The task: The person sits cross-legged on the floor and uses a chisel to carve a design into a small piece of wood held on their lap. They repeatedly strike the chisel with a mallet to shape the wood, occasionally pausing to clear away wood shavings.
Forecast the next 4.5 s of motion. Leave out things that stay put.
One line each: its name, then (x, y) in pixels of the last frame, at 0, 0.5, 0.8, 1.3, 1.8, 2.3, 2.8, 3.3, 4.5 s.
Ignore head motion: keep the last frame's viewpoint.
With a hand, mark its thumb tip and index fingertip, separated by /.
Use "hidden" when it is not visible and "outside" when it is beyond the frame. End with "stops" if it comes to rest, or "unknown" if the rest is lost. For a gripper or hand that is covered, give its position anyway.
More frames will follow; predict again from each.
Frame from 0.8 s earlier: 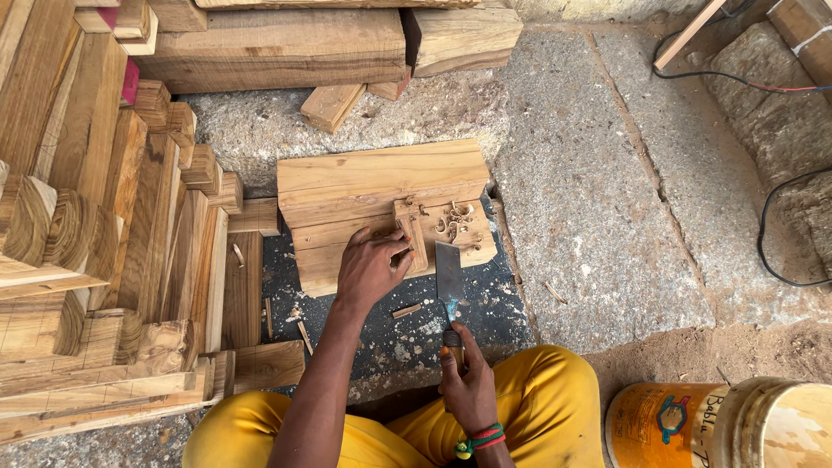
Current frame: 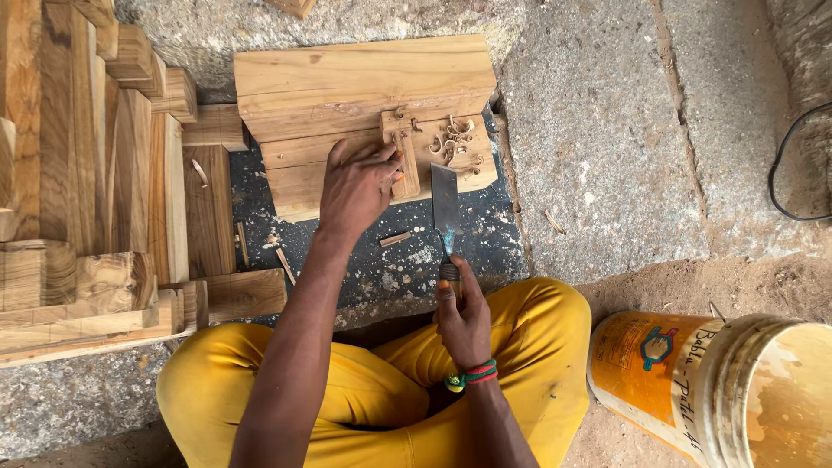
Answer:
wide chisel with wooden handle: (447, 234) (435, 237) (427, 236) (420, 235) (416, 218) (406, 202) (428, 237) (419, 227) (478, 237)
left hand: (385, 179)/(400, 160) (374, 175)/(399, 151) (388, 175)/(398, 154) (377, 177)/(396, 152) (417, 211)/(417, 181) (403, 191)/(415, 164) (372, 170)/(391, 146) (397, 196)/(406, 177) (385, 162)/(408, 143)
right hand: (441, 283)/(451, 260) (435, 298)/(446, 266) (428, 294)/(438, 260) (422, 292)/(430, 255) (415, 271)/(427, 233) (405, 253)/(415, 216) (431, 295)/(439, 261) (418, 282)/(425, 245) (467, 281)/(479, 257)

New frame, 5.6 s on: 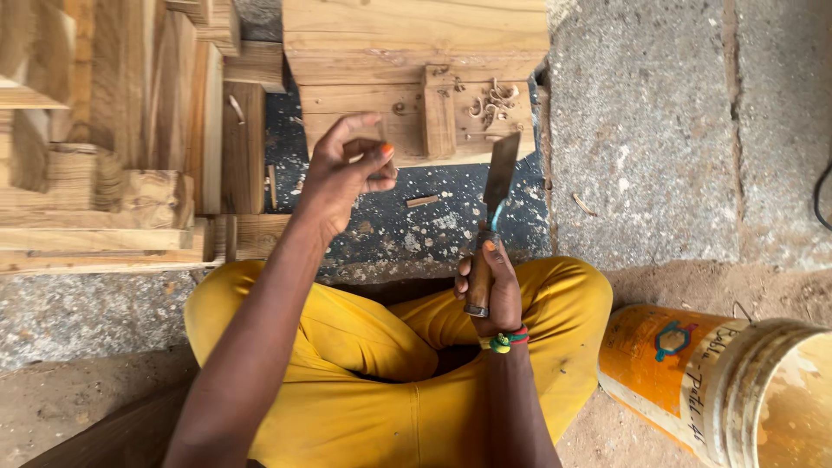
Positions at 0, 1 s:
wide chisel with wooden handle: (493, 214) (541, 235)
left hand: (392, 147)/(382, 116) (408, 246)/(417, 217)
right hand: (489, 245)/(477, 229) (524, 258)/(520, 263)

